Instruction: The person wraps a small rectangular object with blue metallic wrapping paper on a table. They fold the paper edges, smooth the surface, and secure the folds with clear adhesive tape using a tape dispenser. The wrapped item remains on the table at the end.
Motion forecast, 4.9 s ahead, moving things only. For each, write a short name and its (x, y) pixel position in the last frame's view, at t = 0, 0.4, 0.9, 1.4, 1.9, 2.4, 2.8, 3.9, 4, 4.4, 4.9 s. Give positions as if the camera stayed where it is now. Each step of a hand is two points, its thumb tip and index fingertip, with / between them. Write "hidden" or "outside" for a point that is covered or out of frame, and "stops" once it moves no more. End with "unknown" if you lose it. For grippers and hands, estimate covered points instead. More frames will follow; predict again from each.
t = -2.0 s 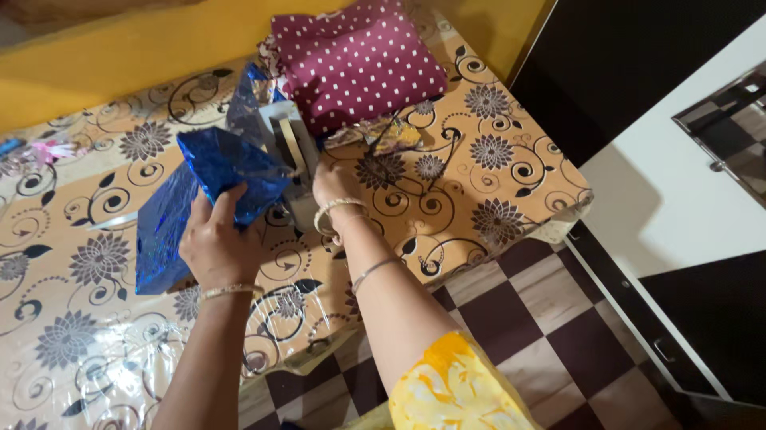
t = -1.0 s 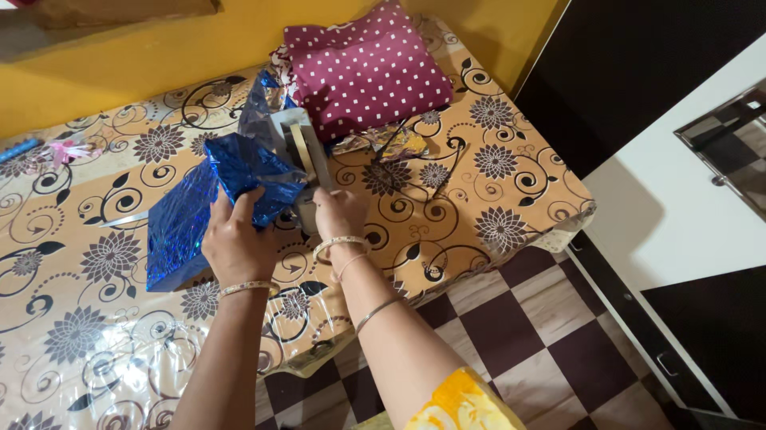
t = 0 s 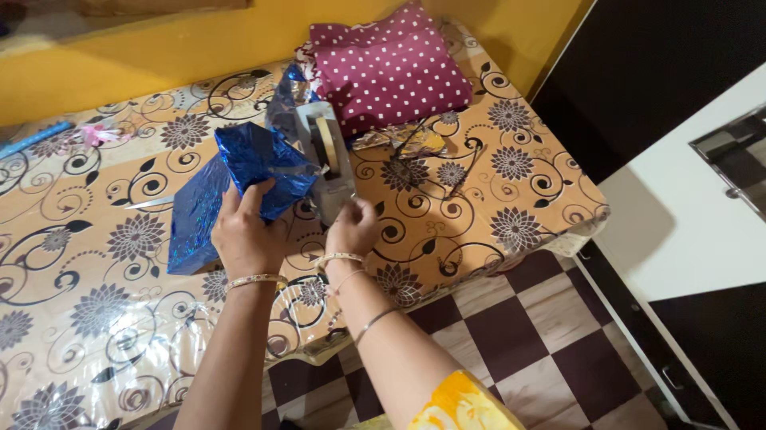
box wrapped in blue metallic paper: (236, 189) (135, 174) (109, 233) (106, 225) (110, 228) (119, 230) (120, 232) (115, 229) (110, 226) (114, 213) (74, 179)
left hand: (281, 214)/(269, 182) (165, 204)/(146, 190) (97, 260)/(78, 228) (86, 223)/(93, 198) (91, 222)/(85, 179) (95, 220)/(86, 174) (96, 223)/(80, 170) (92, 223)/(76, 174) (70, 209)/(57, 171) outside (90, 193)/(91, 176)
right hand: (348, 204)/(348, 203) (225, 117)/(225, 110) (64, 184)/(64, 179) (81, 174)/(80, 171) (87, 188)/(52, 154) (97, 198)/(83, 163) (102, 203)/(100, 160) (123, 189)/(103, 159) (111, 173)/(100, 139) (176, 202)/(140, 123) (119, 189)/(126, 138)

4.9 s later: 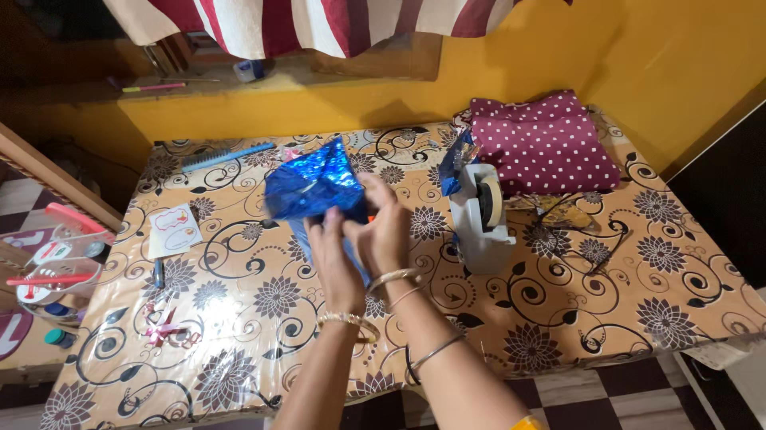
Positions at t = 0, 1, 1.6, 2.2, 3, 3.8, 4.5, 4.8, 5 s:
box wrapped in blue metallic paper: (317, 201) (325, 217) (322, 219) (327, 220) (324, 219) (324, 237) (323, 241) (320, 235) (322, 232)
left hand: (332, 215)/(321, 200) (303, 216)/(290, 190) (298, 203)/(301, 204) (307, 202)/(304, 201) (307, 196)/(309, 181) (304, 215)/(310, 206) (305, 218)/(308, 208) (305, 204)/(305, 195) (304, 198)/(302, 185)
right hand: (342, 215)/(358, 177) (345, 200)/(351, 183) (338, 195)/(346, 189) (335, 177)/(341, 166) (346, 195)/(346, 182) (354, 200)/(341, 195) (341, 206)/(327, 198) (334, 197)/(330, 186) (330, 192)/(330, 183)

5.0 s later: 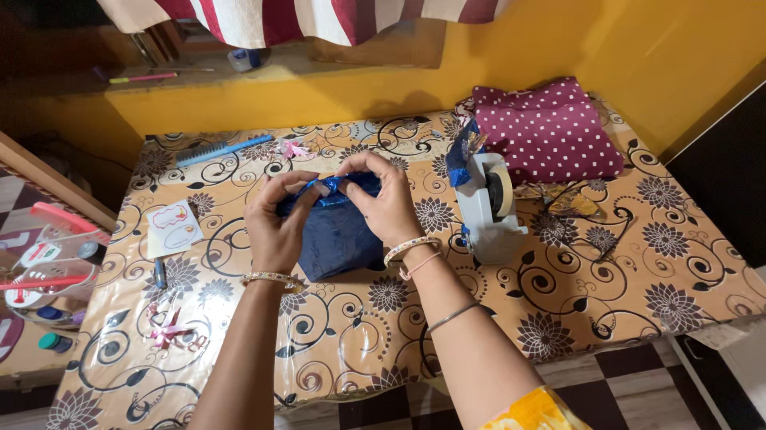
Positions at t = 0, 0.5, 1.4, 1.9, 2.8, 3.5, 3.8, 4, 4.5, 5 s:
box wrapped in blue metallic paper: (335, 227) (336, 226) (333, 225) (333, 226) (338, 225) (379, 231) (431, 215) (384, 268) (401, 269) (398, 270)
left hand: (316, 192)/(313, 179) (305, 189)/(312, 187) (319, 194)/(317, 177) (312, 203)/(320, 194) (328, 208)/(307, 181) (393, 216)/(399, 191) (441, 215)/(453, 199) (461, 221)/(472, 210) (475, 227)/(467, 217) (475, 230)/(466, 225)
right hand: (343, 185)/(343, 176) (349, 175)/(344, 178) (342, 183)/(336, 174) (349, 192)/(336, 189) (356, 180)/(368, 159) (414, 173)/(402, 166) (452, 188)/(449, 180) (489, 206)/(496, 199) (474, 221)/(478, 233) (485, 219)/(474, 218)

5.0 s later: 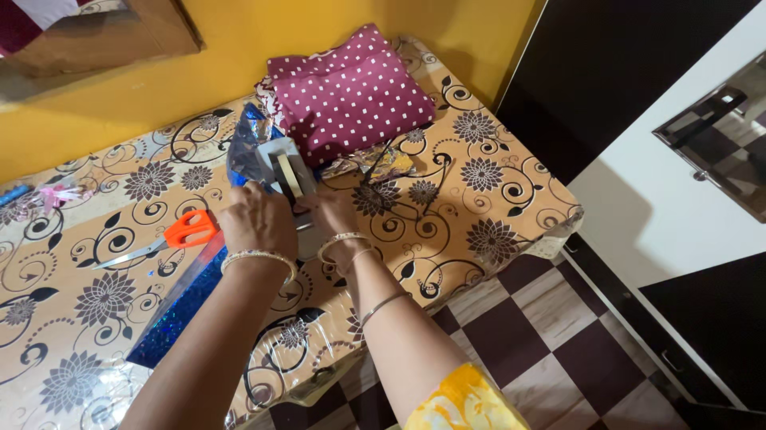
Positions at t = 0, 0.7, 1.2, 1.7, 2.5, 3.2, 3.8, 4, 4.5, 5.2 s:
box wrapped in blue metallic paper: (191, 293) (189, 296) (150, 316) (54, 303) (41, 313) (53, 310) (46, 313) (46, 313) (31, 314) (118, 254)
left hand: (274, 217)/(268, 213) (292, 226)/(269, 219) (234, 229)/(242, 209) (10, 285)/outside outside/(21, 274) outside/(19, 277) outside/(18, 284) outside/(13, 289) outside (113, 258)/(51, 248)
right hand: (304, 194)/(297, 197) (299, 237)/(297, 231) (291, 218)/(283, 221) (95, 203)/(85, 197) (37, 229)/(10, 211) (50, 259)/(60, 210) (55, 251)/(79, 224) (72, 246)/(79, 227) (76, 244)/(72, 230) (195, 195)/(194, 187)

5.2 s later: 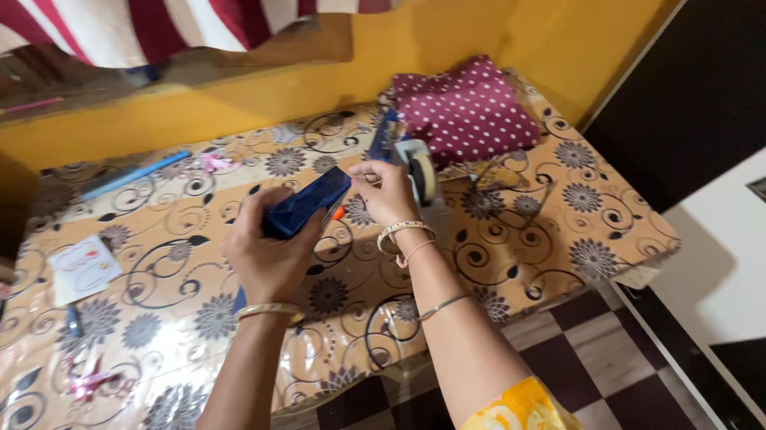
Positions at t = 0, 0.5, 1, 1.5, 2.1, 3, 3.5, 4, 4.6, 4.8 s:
box wrapped in blue metallic paper: (302, 213) (371, 215) (338, 262) (341, 261) (346, 261) (261, 255) (231, 267) (233, 271) stops
left hand: (318, 212)/(283, 195) (388, 201)/(378, 190) (411, 208)/(403, 188) (412, 211)/(406, 189) (415, 210)/(409, 190) (253, 233)/(227, 207) (210, 261)/(186, 255) (213, 251)/(198, 233) (216, 255)/(198, 237) (215, 257)/(199, 237)
right hand: (353, 178)/(352, 171) (417, 200)/(430, 208) (428, 204)/(419, 211) (428, 218)/(437, 221) (415, 234)/(410, 240) (253, 178)/(247, 180) (196, 221)/(192, 221) (186, 236)/(171, 235) (186, 243)/(154, 223) (180, 253)/(161, 222)

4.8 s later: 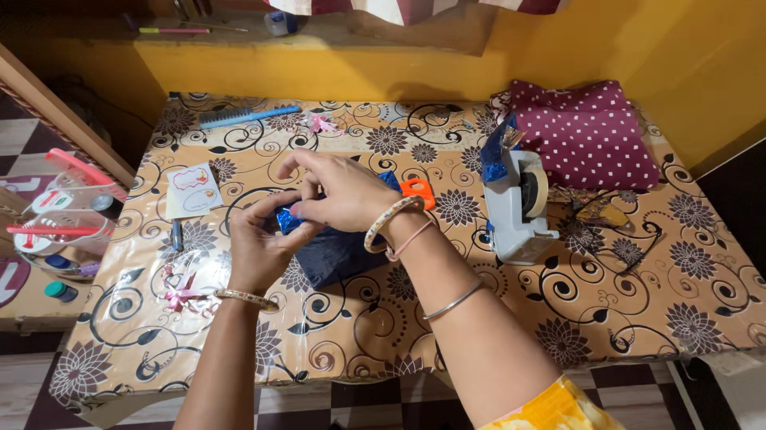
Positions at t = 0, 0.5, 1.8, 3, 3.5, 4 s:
box wrapped in blue metallic paper: (335, 247) (335, 252) (326, 238) (445, 203) (416, 285) (424, 281)
left hand: (318, 224)/(307, 200) (315, 225)/(310, 199) (334, 241)/(319, 200) (457, 221)/(462, 206) (505, 237)/(510, 226) (508, 239)/(512, 227)
right hand: (300, 214)/(288, 179) (281, 225)/(314, 171) (325, 181)/(329, 184) (476, 190)/(469, 187) (494, 220)/(523, 211) (501, 220)/(494, 228)

